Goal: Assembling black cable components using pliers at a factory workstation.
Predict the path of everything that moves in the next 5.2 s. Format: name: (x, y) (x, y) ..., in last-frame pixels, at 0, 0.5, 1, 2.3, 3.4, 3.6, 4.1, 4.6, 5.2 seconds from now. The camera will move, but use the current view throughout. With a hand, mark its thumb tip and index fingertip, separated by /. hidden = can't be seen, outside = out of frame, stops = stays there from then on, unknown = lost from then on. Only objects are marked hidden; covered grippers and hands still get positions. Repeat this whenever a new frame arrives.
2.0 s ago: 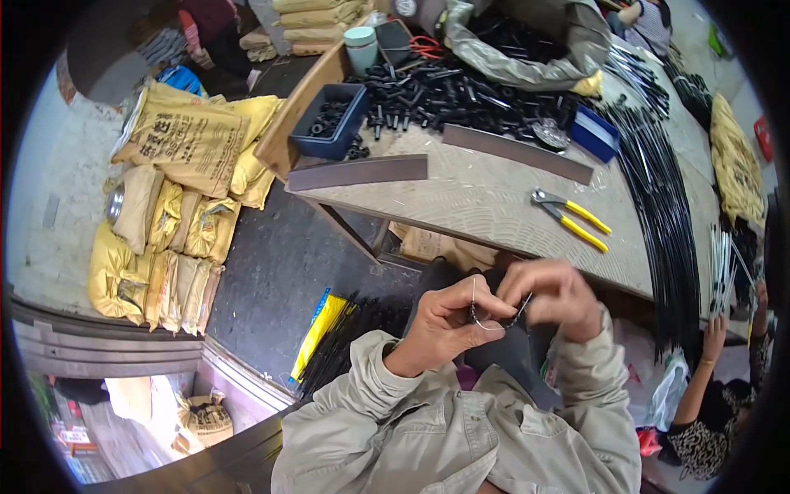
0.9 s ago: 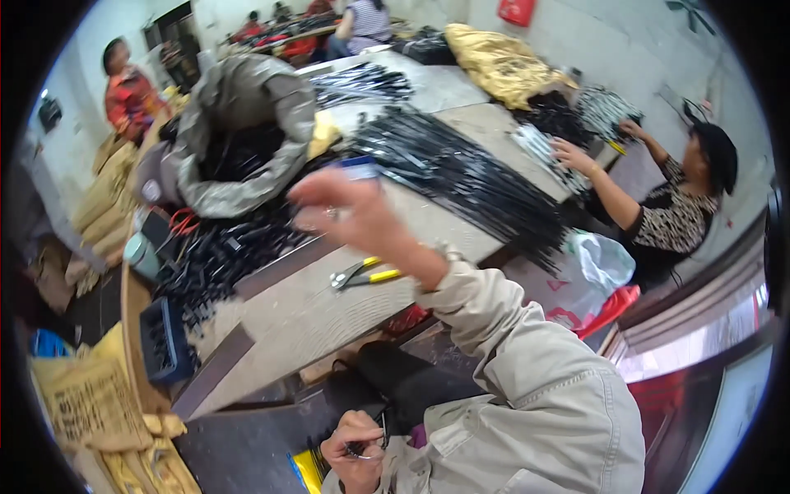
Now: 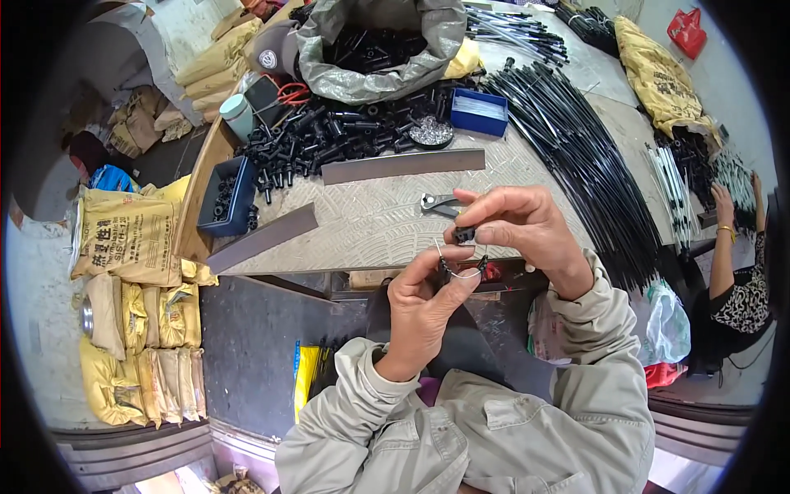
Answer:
black rib bundle threaded with wire: (459, 270) (448, 261) (427, 256) (375, 325) (371, 349) (379, 341) (369, 354) (369, 368) (346, 351)
black plastic tubular hub: (464, 233) (444, 238) (426, 240) (374, 316) (351, 341) (356, 333) (337, 361) (354, 372) (337, 347)
left hand: (472, 278)/(465, 252) (462, 271)/(455, 251) (426, 269)/(424, 247) (362, 332)/(361, 310) (350, 354)/(345, 337) (346, 339)/(343, 321) (343, 367)/(329, 333) (375, 377)/(357, 354) (330, 365)/(361, 326)
right hand: (476, 237)/(463, 227) (456, 250)/(457, 229) (442, 255)/(437, 236) (382, 337)/(397, 318) (361, 353)/(360, 328) (368, 345)/(363, 321) (374, 354)/(368, 337) (381, 362)/(367, 353) (476, 221)/(483, 208)

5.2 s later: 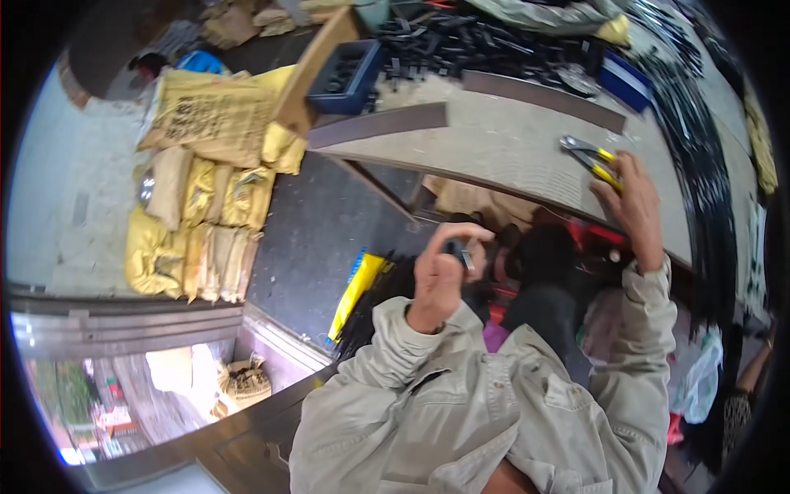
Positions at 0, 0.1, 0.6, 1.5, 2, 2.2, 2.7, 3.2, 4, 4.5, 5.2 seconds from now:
yellow-handled pliers: (591, 158) (587, 152) (556, 231) (559, 300) (557, 296) (559, 330) (568, 310) (547, 282) (634, 159) (571, 66) (576, 58)
black rib bundle threaded with wire: (463, 257) (459, 259) (477, 257) (502, 298) (500, 303) (497, 324) (491, 306) (493, 289) (477, 268) (483, 260) (481, 258)
black plastic tubular hub: (454, 249) (450, 252) (470, 251) (492, 295) (491, 300) (486, 321) (480, 303) (484, 286) (462, 263) (479, 260) (477, 257)
left hand: (446, 265)/(482, 236) (439, 259)/(482, 242) (469, 261)/(484, 261) (506, 342)/(525, 278) (521, 339)/(533, 268) (496, 363)/(535, 302) (493, 359)/(520, 297) (513, 320)/(511, 264) (453, 281)/(484, 248) (479, 269)/(506, 249) (476, 267)/(504, 248)
right hand: (606, 180)/(617, 170) (602, 176)/(613, 163) (579, 215)/(564, 189) (587, 332)/(570, 311) (588, 312)/(587, 294) (582, 372)/(569, 341) (598, 348)/(563, 306) (571, 296)/(562, 269) (603, 182)/(610, 183) (579, 86)/(584, 81) (586, 80)/(591, 76)

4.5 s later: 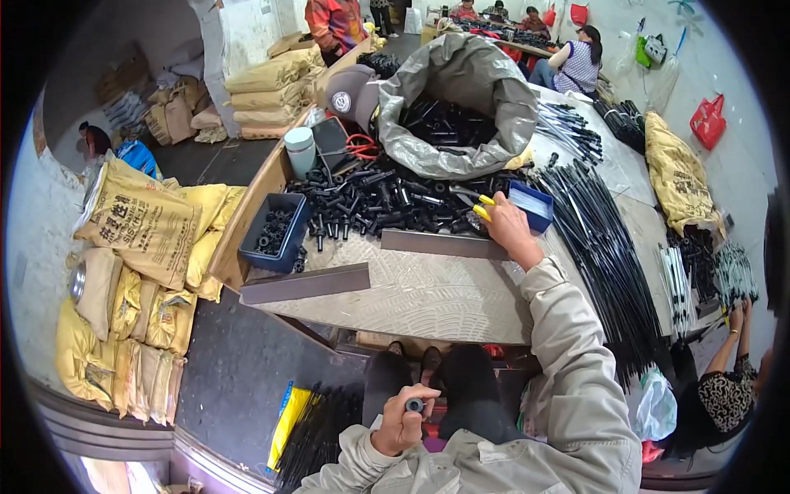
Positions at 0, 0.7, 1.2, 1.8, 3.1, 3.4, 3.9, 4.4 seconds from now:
yellow-handled pliers: (476, 204) (481, 195) (494, 304) (439, 392) (477, 390) (466, 371) (458, 389) (466, 387)
left hand: (416, 415)/(434, 390) (413, 414)/(432, 389) (403, 403)/(430, 379) (410, 411)/(435, 388) (421, 414)/(434, 399) (404, 399)/(419, 385) (406, 411)/(419, 389) (407, 408)/(426, 379)
right hand: (484, 220)/(489, 214) (490, 212)/(495, 207) (472, 328)/(482, 311) (453, 392)/(450, 384) (438, 413)/(441, 410) (423, 395)/(429, 392) (488, 389)/(477, 374) (501, 379)/(482, 355)

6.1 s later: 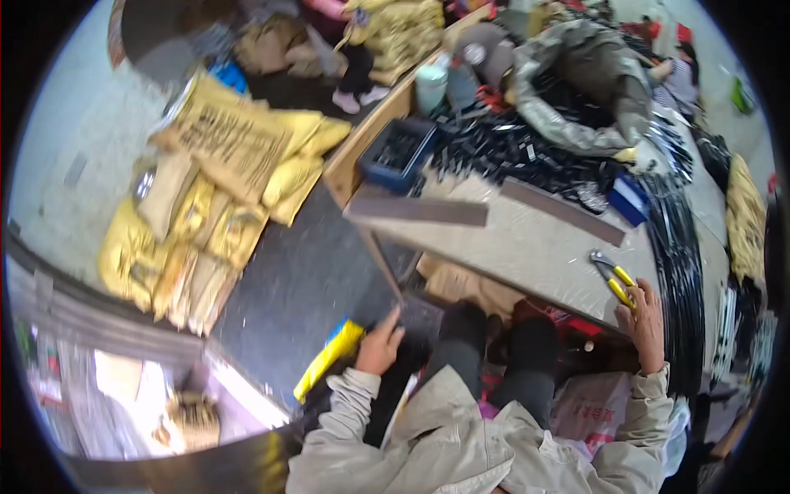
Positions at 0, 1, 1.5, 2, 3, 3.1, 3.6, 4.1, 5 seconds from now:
bunch of long black ribs: hidden hidden hidden (732, 305) (758, 259) (764, 247) (759, 278) (762, 243) (488, 39)
left hand: (402, 335)/(394, 312) (482, 365)/(483, 355) (483, 365)/(484, 357) (485, 367)/(487, 361) unknown
right hand: (634, 311)/(641, 291) (661, 291)/(661, 292) (682, 290)/(682, 290) (720, 281)/(725, 290) (757, 264)/(757, 272) (760, 258)/(760, 265) (758, 282)/(756, 287) (758, 246)/(759, 250) (670, 179)/(670, 181)

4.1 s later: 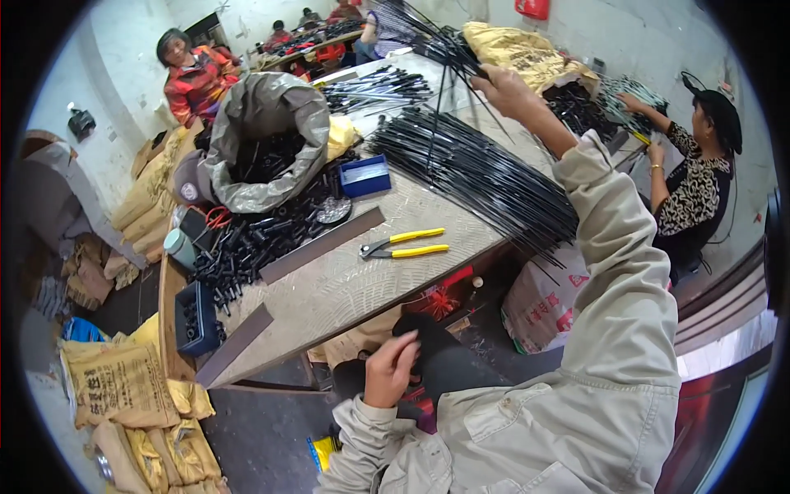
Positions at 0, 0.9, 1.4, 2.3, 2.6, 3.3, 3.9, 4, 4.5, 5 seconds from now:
bunch of long black ribs: (472, 68) (133, 262) (146, 286) (252, 276) (314, 248) (311, 254) (297, 245) (298, 250) (292, 288) (336, 278)
left hand: (407, 348)/(412, 336) (110, 228)/(130, 220) (110, 270)/(108, 246) (220, 228)/(246, 210) (329, 234)/(323, 200) (298, 231)/(315, 214) (290, 233)/(309, 218) (285, 230)/(306, 216) (288, 281)/(270, 254) (302, 266)/(305, 257)
right hand: (468, 76)/(477, 75) (377, 131)/(380, 132) (367, 119)/(365, 122) (542, 209)/(555, 187) (378, 294)/(359, 278) (348, 279)/(340, 278) (328, 268)/(318, 267) (326, 281)/(316, 282) (355, 321)/(340, 328) (361, 302)/(340, 310)

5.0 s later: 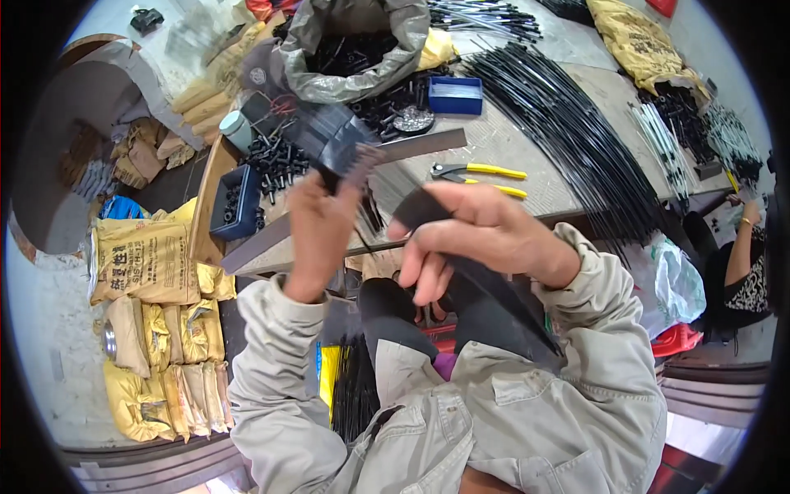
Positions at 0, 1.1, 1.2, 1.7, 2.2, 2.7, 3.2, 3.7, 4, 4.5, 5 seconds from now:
bunch of long black ribs: (401, 200) (397, 213) (400, 213) (400, 208) (399, 202) (391, 201) (396, 211) (394, 209) (403, 217) (400, 219) (397, 215)
left hand: (365, 176)/(370, 166) (411, 254)/(411, 203) (408, 247)/(415, 205) (398, 238)/(409, 193) (422, 255)/(410, 200) (414, 254)/(407, 196) (405, 259)/(403, 200) (402, 254)/(401, 195) (415, 254)/(408, 202) (423, 272)/(410, 210) (422, 271)/(407, 209)
right hand: (423, 238)/(396, 239) (410, 277)/(404, 273) (419, 263)/(415, 250) (449, 91)/(446, 90) (464, 98)/(461, 98) (452, 89)/(449, 86) (400, 140)/(401, 137) (412, 97)/(414, 95) (417, 154)/(413, 143) (427, 138)/(418, 136) (428, 140)/(420, 139)

